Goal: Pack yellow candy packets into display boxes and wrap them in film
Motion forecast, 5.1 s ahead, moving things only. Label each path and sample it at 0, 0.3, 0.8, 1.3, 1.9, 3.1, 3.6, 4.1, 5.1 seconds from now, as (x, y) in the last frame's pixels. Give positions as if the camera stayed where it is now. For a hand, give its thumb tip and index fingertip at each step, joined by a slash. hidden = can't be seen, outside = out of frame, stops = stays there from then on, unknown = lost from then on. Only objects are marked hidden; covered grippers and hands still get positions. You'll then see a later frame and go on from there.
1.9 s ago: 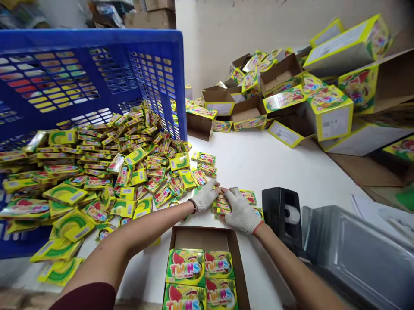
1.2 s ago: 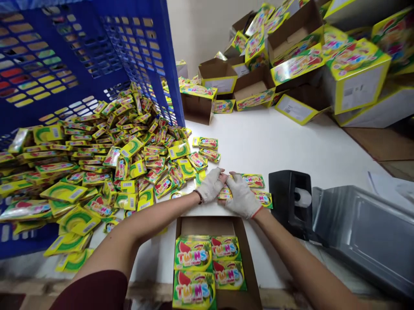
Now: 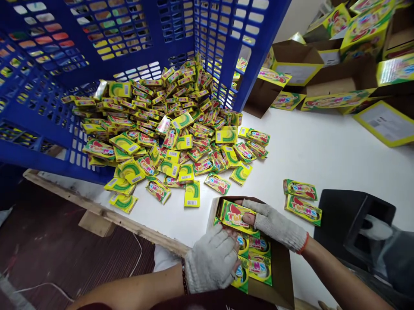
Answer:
stack of yellow candy packets: (237, 216) (232, 210) (236, 211) (230, 206) (248, 216) stops
yellow candy packet: (301, 189) (301, 189) (301, 189) (301, 189) (290, 184) hidden hidden hidden hidden
left hand: (238, 260)/(240, 246) (238, 261)/(240, 245) (237, 241)/(239, 234) (237, 238)/(245, 221) (264, 239)/(263, 233) unknown
right hand: (237, 214)/(229, 204) (235, 210)/(231, 205) (241, 219)/(241, 206) (240, 216)/(229, 216) (293, 194)/(288, 181) (251, 230)/(247, 214) (300, 223)/(289, 220) (267, 224)/(255, 217) (258, 222)/(249, 216)

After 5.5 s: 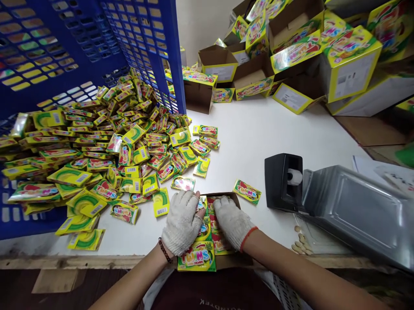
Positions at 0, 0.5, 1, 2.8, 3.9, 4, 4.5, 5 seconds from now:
yellow candy packet: (183, 183) (183, 183) (183, 183) (210, 206) (233, 206) (238, 210) (232, 205) hidden
left hand: (201, 207)/(203, 195) (202, 207)/(203, 194) (202, 208)/(202, 195) (206, 204)/(208, 194) (268, 298)/(235, 276) (261, 275)/(239, 264) (222, 211)/(218, 205) (168, 208)/(172, 198)
right hand: (223, 211)/(216, 205) (223, 211)/(218, 203) (223, 232)/(217, 216) unknown

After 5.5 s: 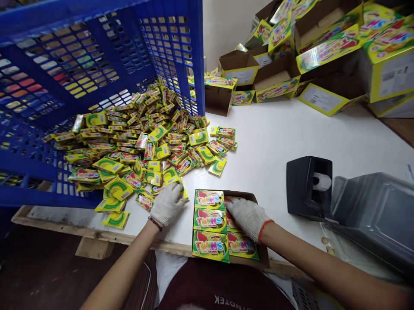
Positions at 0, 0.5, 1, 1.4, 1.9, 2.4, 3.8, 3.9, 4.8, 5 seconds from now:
open cardboard display box: (228, 227) (228, 227) (228, 227) (228, 227) (228, 227) (228, 227) (228, 227) (228, 227) (226, 223) (219, 222)
yellow candy packet: (181, 190) (186, 175) (238, 200) (231, 204) hidden hidden hidden hidden hidden hidden
left hand: (182, 197)/(183, 190) (173, 176)/(175, 172) (222, 213)/(218, 193) (221, 213)/(218, 194) (223, 173)/(226, 164) (223, 224)/(216, 199) (219, 221)/(216, 201) (220, 221)/(216, 201) (211, 212)/(214, 197) (185, 196)/(190, 183)
right hand: (237, 211)/(231, 209) (223, 203)/(227, 212) (250, 196)/(241, 191) (242, 200)/(238, 200) (238, 202)/(233, 200) (239, 211)/(230, 205) (237, 209)/(232, 200) (236, 208)/(231, 198) (250, 212)/(245, 202) (245, 209)/(241, 200)

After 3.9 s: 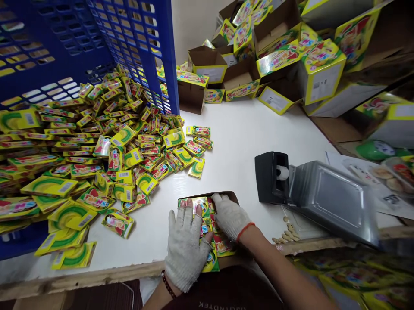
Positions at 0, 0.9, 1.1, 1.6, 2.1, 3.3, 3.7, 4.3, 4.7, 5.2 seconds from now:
yellow candy packet: (147, 183) (147, 183) (147, 183) (170, 191) (217, 221) (210, 222) hidden hidden hidden hidden
left hand: (206, 228)/(200, 208) (196, 221)/(197, 204) (167, 209)/(170, 193) (165, 196)/(161, 182) (209, 229)/(212, 219) (196, 232)/(195, 214) (222, 274)/(212, 259) (231, 279)/(214, 257) (242, 267)/(220, 232) (240, 267)/(222, 226)
right hand: (219, 210)/(213, 200) (233, 211)/(226, 201) (228, 210)/(222, 200) (236, 208)/(223, 191) (234, 223)/(224, 208) (214, 234)/(209, 230) unknown

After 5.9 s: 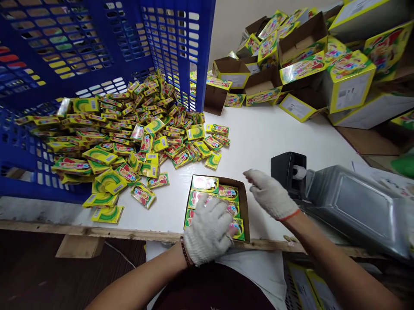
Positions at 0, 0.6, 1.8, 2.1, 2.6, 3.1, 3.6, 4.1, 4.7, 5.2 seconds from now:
yellow candy packet: (143, 195) (143, 195) (225, 201) (221, 199) (219, 200) (229, 200) (232, 205) hidden hidden hidden
yellow candy packet: (158, 180) (158, 180) (158, 180) (158, 180) (158, 180) (158, 180) (158, 180) (162, 181) (221, 176) (227, 190)
left hand: (237, 229)/(232, 216) (173, 193)/(167, 180) (222, 219)/(218, 190) (220, 216)/(213, 189) (218, 213)/(213, 191) (228, 206)/(228, 207) (199, 196)/(200, 185) (160, 189)/(158, 181) (221, 191)/(212, 170) (211, 198)/(206, 179)
right hand: (252, 187)/(239, 177) (225, 201)/(216, 189) (236, 215)/(224, 190) (238, 208)/(228, 190) (234, 211)/(231, 181) (240, 192)/(232, 183) (232, 199)/(226, 199) (225, 203)/(219, 197) (229, 183)/(219, 171) (230, 189)/(227, 187)

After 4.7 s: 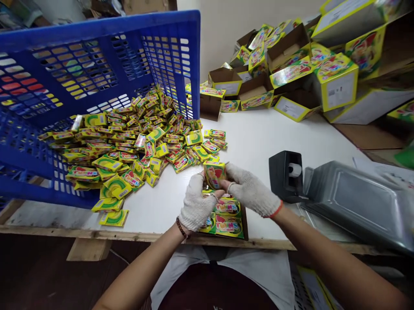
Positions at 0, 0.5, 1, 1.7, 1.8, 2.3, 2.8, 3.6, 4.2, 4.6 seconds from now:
yellow candy packet: (215, 175) (225, 189) hidden hidden hidden hidden hidden hidden hidden hidden
yellow candy packet: hidden hidden (154, 164) (187, 176) (213, 181) (223, 216) hidden hidden hidden hidden
yellow candy packet: hidden hidden hidden (167, 175) (167, 175) (171, 175) (170, 176) (226, 188) (229, 203) (226, 204)
yellow candy packet: hidden hidden hidden hidden hidden hidden hidden hidden (162, 174) (209, 187)
left hand: (216, 189)/(207, 170) (209, 198)/(204, 180) (169, 177)/(160, 167) (181, 183)/(174, 179) (200, 188)/(193, 184) (173, 178)/(170, 172) (174, 180)/(170, 179) (161, 176)/(154, 163) (155, 169)/(155, 171) (204, 187)/(201, 185)
right hand: (222, 181)/(214, 170) (227, 189)/(224, 187) (229, 192)/(223, 187) (215, 191)/(209, 188) (216, 184)/(209, 178) (227, 219)/(221, 217) (220, 222)/(220, 220) (234, 183)/(234, 175) (239, 198)/(233, 196) (239, 207)/(231, 205)

